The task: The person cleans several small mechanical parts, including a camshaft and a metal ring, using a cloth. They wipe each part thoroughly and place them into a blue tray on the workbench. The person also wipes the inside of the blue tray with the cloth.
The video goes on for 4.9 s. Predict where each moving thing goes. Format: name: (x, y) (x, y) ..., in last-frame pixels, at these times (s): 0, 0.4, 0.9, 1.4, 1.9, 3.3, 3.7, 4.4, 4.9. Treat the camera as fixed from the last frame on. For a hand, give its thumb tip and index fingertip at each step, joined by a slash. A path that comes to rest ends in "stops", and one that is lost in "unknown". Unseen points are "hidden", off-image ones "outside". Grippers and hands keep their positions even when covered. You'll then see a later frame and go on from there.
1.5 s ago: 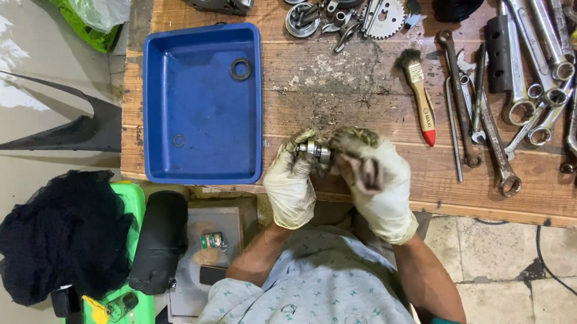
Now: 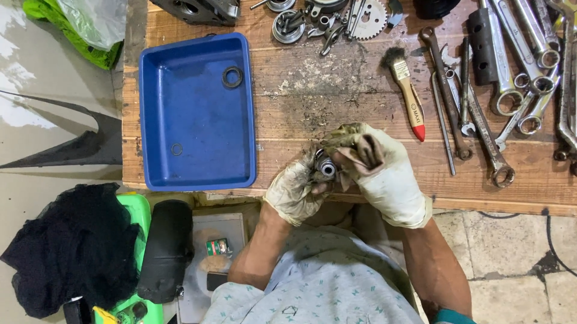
metal camshaft: (325, 166) (333, 176) (334, 175) (332, 171) (321, 156) (317, 150) (313, 145) (319, 105) (344, 50)
dirty pinkish-brown cloth: (359, 155) (349, 150) (358, 140) (366, 147) (341, 167) (342, 177) (366, 170) (366, 168) (371, 169)
left hand: (315, 148)/(323, 144) (322, 149)/(329, 146) (327, 154)/(334, 152) (318, 154)/(330, 155) (314, 150)/(323, 150) (311, 147)/(310, 139) (296, 136)/(297, 131) (302, 101)/(299, 100) (364, 59)/(352, 49)
right hand: (332, 159)/(336, 145) (352, 160)/(358, 167) (356, 141)/(350, 116) (347, 164)/(347, 145) (345, 166)/(343, 168) (344, 146)/(341, 122) (349, 156)/(356, 137) (362, 154)/(366, 130) (362, 160)/(370, 137)

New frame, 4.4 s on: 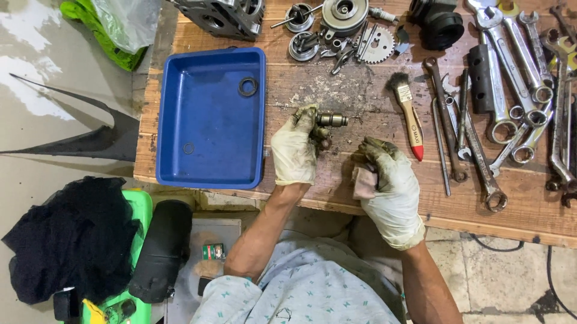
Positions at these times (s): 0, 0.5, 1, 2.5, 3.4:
metal camshaft: (325, 119) (352, 70) hidden (389, 65) (389, 65)
left hand: (309, 113)/(307, 112) (369, 80)/(359, 71) (414, 50)/(415, 52) (211, 160)/(227, 153) (251, 71)/(249, 66)
right hand: (362, 167)/(366, 145) (361, 172)/(370, 151) (376, 169)/(374, 154) (359, 166)/(363, 151) (365, 176)/(376, 155)

